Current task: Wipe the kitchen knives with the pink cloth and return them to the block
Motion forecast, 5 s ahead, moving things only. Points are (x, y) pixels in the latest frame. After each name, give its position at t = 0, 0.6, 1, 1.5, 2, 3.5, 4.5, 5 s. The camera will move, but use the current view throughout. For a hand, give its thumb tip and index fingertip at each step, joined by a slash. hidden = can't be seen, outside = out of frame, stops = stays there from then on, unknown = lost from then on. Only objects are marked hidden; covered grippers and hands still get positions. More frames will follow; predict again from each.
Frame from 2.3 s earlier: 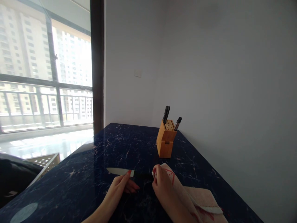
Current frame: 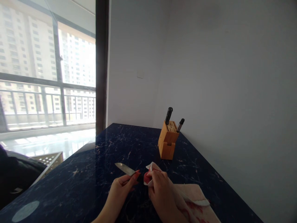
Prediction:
small black-handled knife: (132, 172) (133, 176) (133, 175) (130, 171) (133, 170) (180, 121) (178, 123) (178, 123)
steel-handled santoku knife: (180, 125) (180, 125) (180, 125) (180, 125) (180, 125) hidden (182, 122) (178, 118)
pink cloth with red print: (186, 198) (185, 197) (186, 197) (182, 196) (177, 194) stops
left hand: (139, 175)/(141, 176) (139, 175)/(141, 183) (140, 177)/(143, 182) (132, 169)/(134, 175) (133, 169)/(136, 171) (137, 172)/(142, 179) (137, 172)/(142, 180) (138, 173)/(142, 186)
right hand: (154, 182)/(147, 179) (148, 184)/(144, 184) (152, 183)/(149, 184) unknown

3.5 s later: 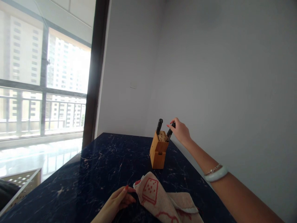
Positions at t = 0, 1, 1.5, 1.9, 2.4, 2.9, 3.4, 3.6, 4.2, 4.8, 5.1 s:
steel-handled santoku knife: hidden (171, 133) (167, 133) (125, 178) (113, 171) (129, 176) (143, 180) (144, 180) (144, 182) (139, 190) (143, 184)
pink cloth with red print: (167, 201) (167, 201) (167, 201) (167, 201) (173, 196) (181, 203) (180, 203) (181, 205) (181, 207) stops
left hand: (130, 184)/(135, 191) (130, 184)/(135, 193) (131, 185)/(135, 199) (132, 192)/(140, 182) (125, 180)/(123, 183) unknown
right hand: (169, 125)/(172, 125) (170, 122)/(171, 127) (179, 136)/(181, 137) (144, 183)/(143, 188) (141, 195)/(137, 185) (151, 189)/(149, 186) (143, 190)/(141, 189) (142, 195)/(139, 195) (142, 196)/(137, 195) (147, 190)/(141, 189) (144, 194)/(139, 193)

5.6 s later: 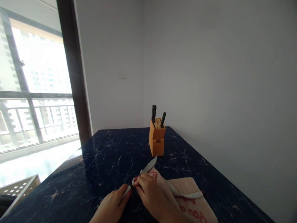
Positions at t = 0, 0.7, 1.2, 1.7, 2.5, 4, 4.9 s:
steel-handled santoku knife: (142, 173) (141, 175) (137, 181) (139, 181) (141, 184) (141, 183) (139, 182)
pink cloth with red print: (181, 196) (183, 198) (185, 198) (191, 197) (198, 197) (196, 195) (191, 196)
left hand: (129, 191)/(132, 196) (130, 189)/(131, 196) (130, 191)/(131, 197) (131, 191)/(131, 198) (131, 189)/(129, 203) stops
right hand: (140, 186)/(133, 189) (144, 190)/(137, 189) (145, 180)/(140, 179) (150, 172)/(146, 172) (162, 166)/(160, 163) (157, 168)/(154, 166) (151, 183)/(145, 181)

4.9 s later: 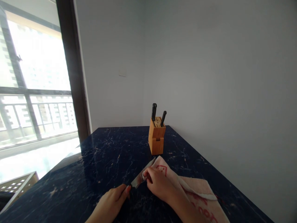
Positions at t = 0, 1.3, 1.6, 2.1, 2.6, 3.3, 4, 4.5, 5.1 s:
steel-handled santoku knife: (138, 180) (139, 176) (139, 176) (139, 175) (136, 182) (134, 184) (140, 181) (139, 181) (131, 187)
pink cloth with red print: (190, 194) (182, 196) (181, 195) (182, 195) (184, 195) (183, 196) (196, 194) (195, 194) (182, 196)
left hand: (129, 186)/(128, 200) (130, 191)/(130, 195) stops
right hand: (151, 181)/(145, 179) (138, 186)/(132, 183) (139, 187)/(134, 186) (140, 187)/(134, 186) (147, 185)/(139, 183) (142, 185)/(135, 184) (160, 163)/(156, 161) (157, 171)/(153, 170) (140, 188)/(133, 187)

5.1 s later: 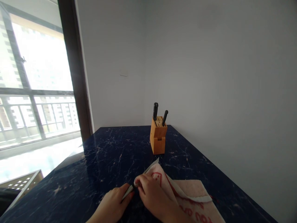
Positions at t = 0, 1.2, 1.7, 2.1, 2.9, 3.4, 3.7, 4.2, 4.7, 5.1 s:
steel-handled santoku knife: (133, 186) (136, 185) (143, 179) (140, 180) (140, 178) (136, 171) (138, 178) (136, 180) (138, 180) (139, 180)
pink cloth with red print: (184, 196) (185, 196) (198, 194) (190, 194) (188, 195) (194, 197) (190, 196) stops
left hand: (131, 192)/(132, 197) (132, 191)/(132, 196) (133, 187)/(131, 197) (132, 186)/(131, 198) (130, 182)/(130, 196) (128, 184)/(126, 187) (130, 185)/(131, 192) (129, 190)/(129, 193) stops
right hand: (142, 187)/(135, 186) (145, 186)/(139, 183) (162, 163)/(158, 161) (150, 175)/(145, 173) (154, 177)/(146, 175) (156, 168)/(153, 166) (148, 176)/(144, 174) (146, 179)/(141, 175) (149, 171)/(143, 173) (150, 172)/(146, 174)

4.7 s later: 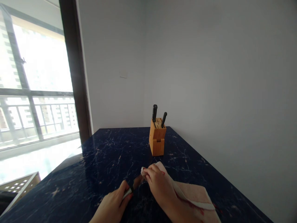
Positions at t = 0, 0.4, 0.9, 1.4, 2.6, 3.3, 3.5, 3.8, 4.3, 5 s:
steel-handled santoku knife: (137, 181) (138, 182) (140, 181) (136, 185) (138, 182) (133, 187) (138, 183) (137, 184) (136, 182) (135, 186)
pink cloth with red print: (187, 196) (188, 197) (193, 196) (183, 198) (187, 198) (182, 198) (186, 198) (184, 199) (184, 198) (181, 198)
right hand: (148, 173)/(143, 175) (149, 173)/(145, 176) (156, 167)/(152, 169) (146, 179)/(139, 180) (151, 178)/(144, 179) (146, 186)/(139, 185) (147, 179)/(141, 176) (146, 179)/(139, 177) (146, 180)/(140, 178) (141, 183)/(137, 182)

